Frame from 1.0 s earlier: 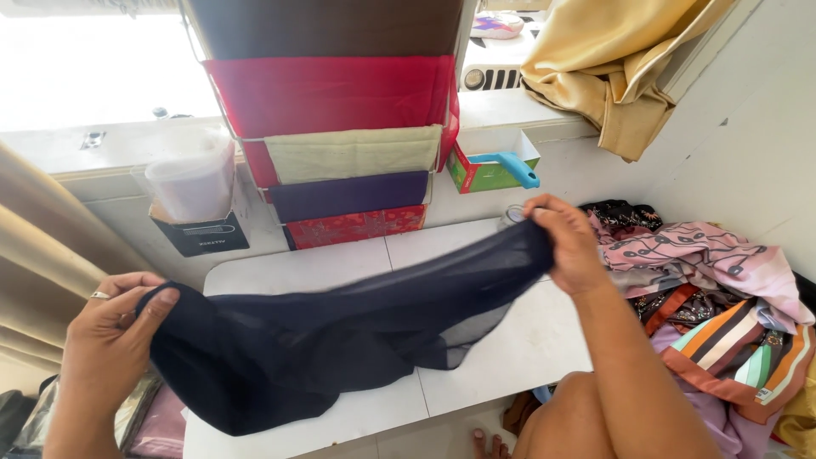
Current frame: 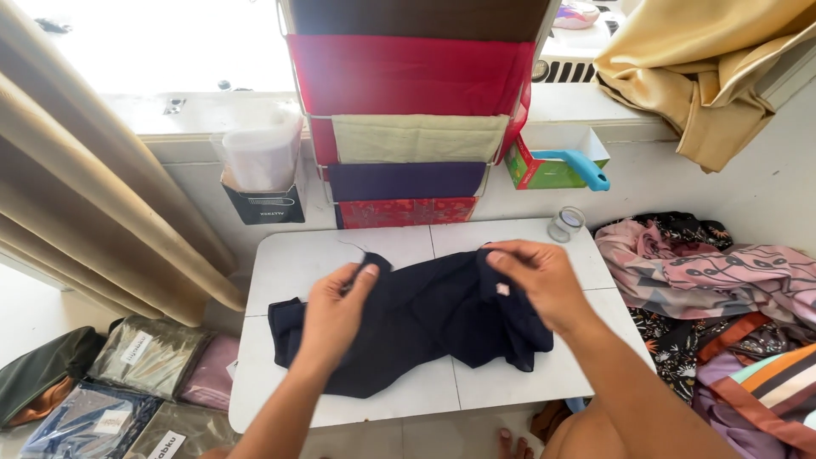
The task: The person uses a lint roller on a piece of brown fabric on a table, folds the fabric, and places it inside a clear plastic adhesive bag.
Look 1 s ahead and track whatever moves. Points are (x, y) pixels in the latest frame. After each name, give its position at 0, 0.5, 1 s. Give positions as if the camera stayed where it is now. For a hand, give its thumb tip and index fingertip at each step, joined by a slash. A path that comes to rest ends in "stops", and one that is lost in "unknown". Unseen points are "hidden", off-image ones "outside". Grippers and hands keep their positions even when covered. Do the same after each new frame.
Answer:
dark navy fabric: (414, 319) (419, 328) (424, 335)
left hand: (370, 273)/(376, 275) (409, 296)/(409, 298) (421, 303)/(423, 306)
right hand: (491, 254)/(488, 243) (434, 286)/(432, 280) (427, 293)/(423, 287)

